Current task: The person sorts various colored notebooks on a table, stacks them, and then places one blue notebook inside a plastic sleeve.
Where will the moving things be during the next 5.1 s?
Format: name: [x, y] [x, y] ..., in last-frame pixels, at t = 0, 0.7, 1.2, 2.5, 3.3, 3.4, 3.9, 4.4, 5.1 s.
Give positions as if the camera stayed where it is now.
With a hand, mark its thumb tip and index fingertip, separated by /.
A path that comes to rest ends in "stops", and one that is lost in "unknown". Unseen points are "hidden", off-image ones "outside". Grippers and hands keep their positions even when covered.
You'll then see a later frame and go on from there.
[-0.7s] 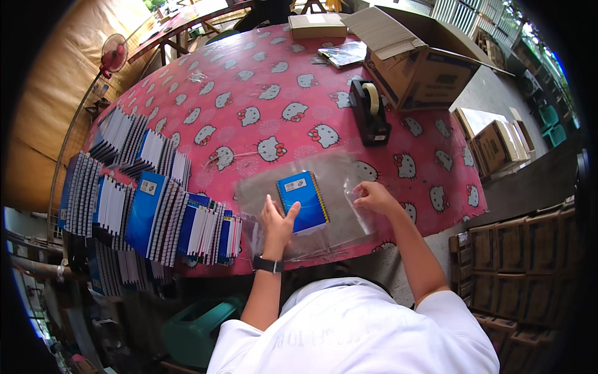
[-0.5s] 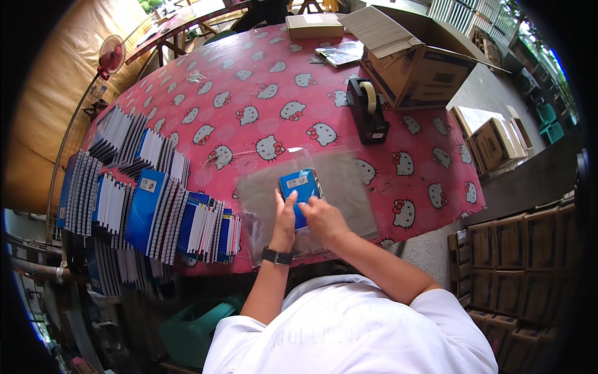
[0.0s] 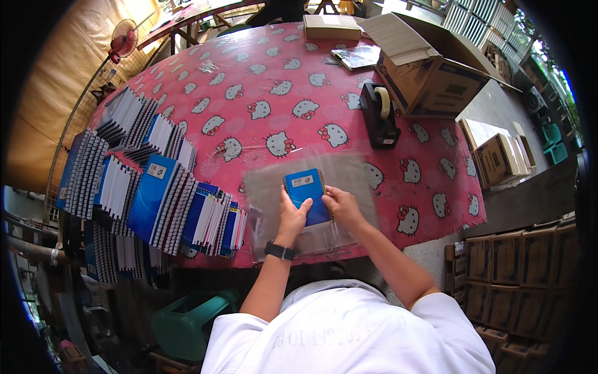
small stack of blue spiral notebooks: [307, 197] [311, 200] [310, 200] [309, 201] [308, 200] [306, 198] [311, 203] [312, 210] [296, 220]
single clear plastic wrapping sheet: [307, 196] [311, 205] [312, 204] [312, 206] [310, 199] [308, 199] [317, 200] [319, 207] [297, 215]
pile of clear plastic sheets: [311, 204] [311, 204] [311, 204] [311, 204] [311, 204] [311, 204] [311, 204] [312, 206] [258, 147]
left hand: [309, 199]/[284, 185] [304, 202]/[291, 186] [306, 200]/[291, 185] [310, 210]/[303, 210] [305, 208]/[289, 194] [304, 207]/[280, 192] [311, 209]/[294, 193] [314, 216]/[290, 195] [299, 231]/[280, 208]
right hand: [323, 199]/[323, 188] [316, 204]/[317, 203] [316, 205]/[316, 203] [326, 207]/[326, 207] [321, 208]/[315, 185] [315, 211]/[310, 183] [333, 173]/[335, 153] [324, 169]/[323, 160] [263, 111]/[262, 105]

